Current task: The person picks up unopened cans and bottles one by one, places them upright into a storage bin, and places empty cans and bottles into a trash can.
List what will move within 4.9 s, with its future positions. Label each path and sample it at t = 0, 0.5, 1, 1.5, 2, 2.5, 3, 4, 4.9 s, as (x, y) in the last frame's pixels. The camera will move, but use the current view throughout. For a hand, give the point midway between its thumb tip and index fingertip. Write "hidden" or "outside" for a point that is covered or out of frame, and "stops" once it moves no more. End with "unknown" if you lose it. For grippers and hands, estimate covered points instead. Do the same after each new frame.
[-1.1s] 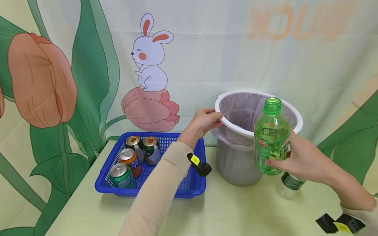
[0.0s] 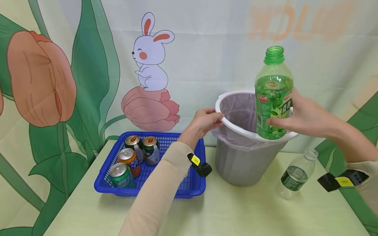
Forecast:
green plastic tea bottle: (274, 97) (268, 90) (266, 92) (263, 96) (262, 99) (261, 102) (261, 103) (237, 124) (237, 124)
right hand: (255, 107) (253, 100) (253, 101) (251, 105) (250, 108) (250, 109) (251, 111) (256, 106) (270, 110)

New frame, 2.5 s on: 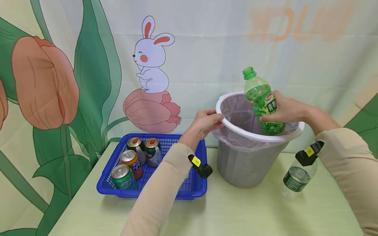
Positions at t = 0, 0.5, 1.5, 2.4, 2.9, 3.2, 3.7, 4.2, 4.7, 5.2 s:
green plastic tea bottle: (262, 102) (262, 104) (238, 125) stops
right hand: (251, 110) (252, 112) (256, 107) (271, 110) (279, 117) (282, 122) (286, 131) (294, 137) (306, 141) (308, 147)

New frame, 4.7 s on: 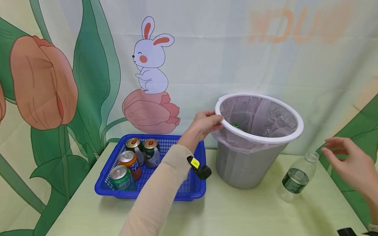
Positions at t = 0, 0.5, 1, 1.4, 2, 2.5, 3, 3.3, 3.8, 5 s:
clear water bottle with dark green label: (298, 178) (298, 178) (298, 178) (298, 178) (298, 178) (296, 177) (296, 177) (296, 177) (296, 177) (311, 165)
right hand: (305, 142) (307, 148) (314, 159) (302, 163) (291, 165) (288, 167) (286, 166) (283, 165) (280, 166) (294, 154)

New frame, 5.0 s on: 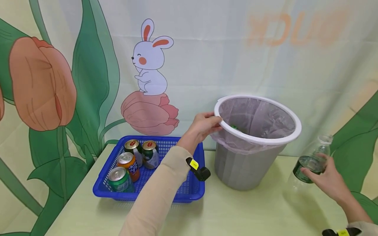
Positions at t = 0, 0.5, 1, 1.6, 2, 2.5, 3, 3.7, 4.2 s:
clear water bottle with dark green label: (309, 166) (314, 159) (319, 149) (327, 135) (328, 128) (331, 115) (329, 103) (313, 92) (300, 88)
right hand: (292, 155) (295, 150) (299, 141) (305, 129) (305, 123) (308, 111) (307, 101) (292, 91) (280, 89)

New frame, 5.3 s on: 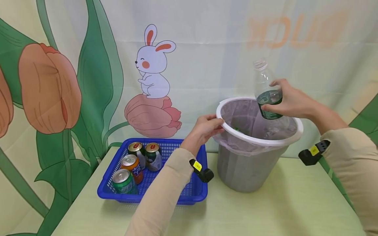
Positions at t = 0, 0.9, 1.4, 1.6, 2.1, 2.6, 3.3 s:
clear water bottle with dark green label: (269, 99) (264, 103) (261, 106) (241, 124) stops
right hand: (254, 98) (248, 102) (246, 104) (246, 103) (250, 106) (252, 109) (260, 121)

